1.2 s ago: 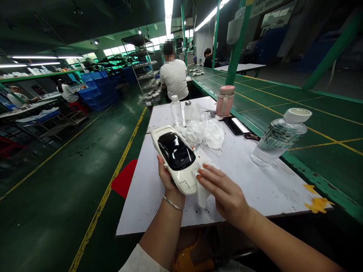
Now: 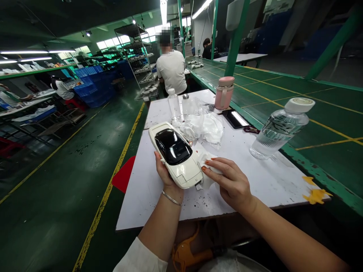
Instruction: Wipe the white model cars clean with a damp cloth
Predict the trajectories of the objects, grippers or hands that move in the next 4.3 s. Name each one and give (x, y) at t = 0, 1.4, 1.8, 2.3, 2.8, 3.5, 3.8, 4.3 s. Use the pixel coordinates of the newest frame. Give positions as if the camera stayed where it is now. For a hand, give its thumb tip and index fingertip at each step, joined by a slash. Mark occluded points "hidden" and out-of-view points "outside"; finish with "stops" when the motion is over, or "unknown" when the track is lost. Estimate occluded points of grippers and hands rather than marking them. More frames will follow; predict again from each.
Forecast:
white wiping cloth: (207, 171) (225, 172) (241, 174) (206, 179) (223, 165) (206, 170) (211, 173) (210, 178)
right hand: (222, 173)/(203, 169) (241, 179)/(225, 173) (241, 160)/(238, 162) (205, 174)/(208, 172) (217, 156)/(222, 157) (209, 180)/(199, 171) (215, 176)/(203, 167) (208, 182)/(198, 178)

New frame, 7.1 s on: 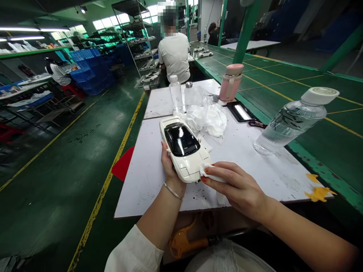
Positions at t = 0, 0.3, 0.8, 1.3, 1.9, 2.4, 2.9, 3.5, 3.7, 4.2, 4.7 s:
white model car with black roof: (184, 147) (185, 147) (186, 147) (185, 147) (185, 147) (193, 154) (202, 157) (202, 158) (205, 161) (205, 160) (204, 156)
white wiping cloth: (212, 175) (213, 174) (217, 164) (198, 178) (187, 198) (187, 149) (193, 150) (229, 150) (222, 132) (207, 147) (197, 133)
right hand: (220, 183)/(203, 179) (222, 182)/(206, 179) (228, 173)/(210, 168) (211, 194)/(197, 185) (205, 216)/(192, 211) (197, 156)/(181, 151) (201, 159)/(186, 149) (233, 141)/(220, 125) (235, 138)/(226, 126) (221, 159)/(205, 150) (206, 141)/(192, 138)

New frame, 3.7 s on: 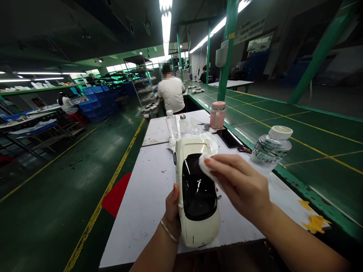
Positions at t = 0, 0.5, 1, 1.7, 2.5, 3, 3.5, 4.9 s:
white model car with black roof: (198, 191) (197, 190) (197, 186) (192, 186) (192, 193) (195, 195) (201, 198) (189, 189)
white wiping cloth: (206, 166) (197, 179) (188, 165) (213, 180) (214, 178) (211, 189) (215, 183) (233, 195)
left hand: (177, 182)/(201, 176) (179, 174)/(200, 172) (175, 171)/(194, 165) (172, 170)/(206, 171) (179, 172)/(209, 181) (178, 172)/(210, 180) (184, 174)/(217, 186) (170, 169)/(207, 172)
right hand: (220, 170)/(209, 160) (211, 190)/(195, 182) (197, 172)/(184, 169) (223, 188)/(209, 185) (220, 183)/(208, 177) (217, 196)/(206, 192) (228, 193)/(211, 188) (275, 164)/(310, 143)

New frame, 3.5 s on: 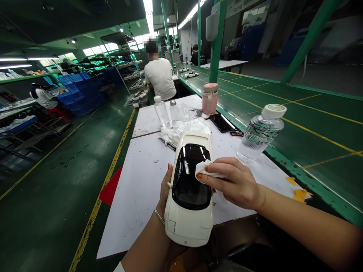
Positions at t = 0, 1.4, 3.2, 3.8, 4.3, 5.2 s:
white model car with black roof: (191, 186) (179, 178) (175, 173) (177, 173) (183, 174) (185, 176)
white wiping cloth: (205, 170) (223, 179) (223, 179) (217, 178) (189, 174) (177, 166)
large clear water bottle with white cap: (260, 134) (260, 134) (266, 139) (251, 137) stops
left hand: (173, 163)/(207, 172) (158, 160)/(198, 159) (155, 159)/(187, 153) (156, 159)/(189, 154) (163, 159)/(188, 154) (167, 162)/(182, 159)
right hand: (218, 179)/(200, 176) (266, 145)/(303, 120) (251, 146)/(260, 125) (226, 181)/(223, 173) (194, 180)/(190, 176) (184, 171)/(172, 170)

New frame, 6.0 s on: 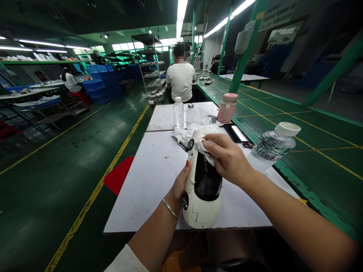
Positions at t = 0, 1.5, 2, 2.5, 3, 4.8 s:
white model car with black roof: (203, 178) (184, 153) (199, 181) (201, 181) (202, 191) (210, 180)
white wiping cloth: (206, 146) (230, 164) stops
left hand: (190, 159)/(205, 160) (173, 161)/(185, 145) (178, 155)/(214, 161) (180, 156)/(216, 161) (186, 159)/(226, 176) (205, 190)/(212, 165)
right hand: (211, 152)/(200, 148) (209, 175)/(204, 167) (221, 160)/(217, 141) (222, 153)/(212, 144) (231, 151)/(222, 159) (198, 148)/(198, 157)

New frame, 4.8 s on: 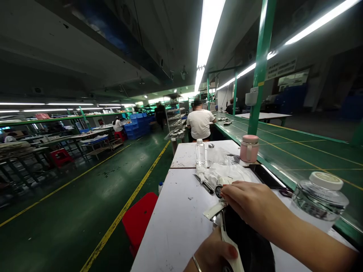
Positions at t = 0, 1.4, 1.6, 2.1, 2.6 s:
white model car with black roof: (244, 234) (210, 214) (214, 216) (200, 207) (188, 201)
left hand: (240, 246)/(243, 215) (197, 196)/(218, 197) (199, 195)/(217, 200) (184, 194)/(198, 189) (171, 193)/(181, 184)
right hand: (226, 194)/(227, 203) (235, 231)/(226, 227) (230, 210)/(225, 210) (241, 205)/(236, 203) (227, 228)/(219, 228)

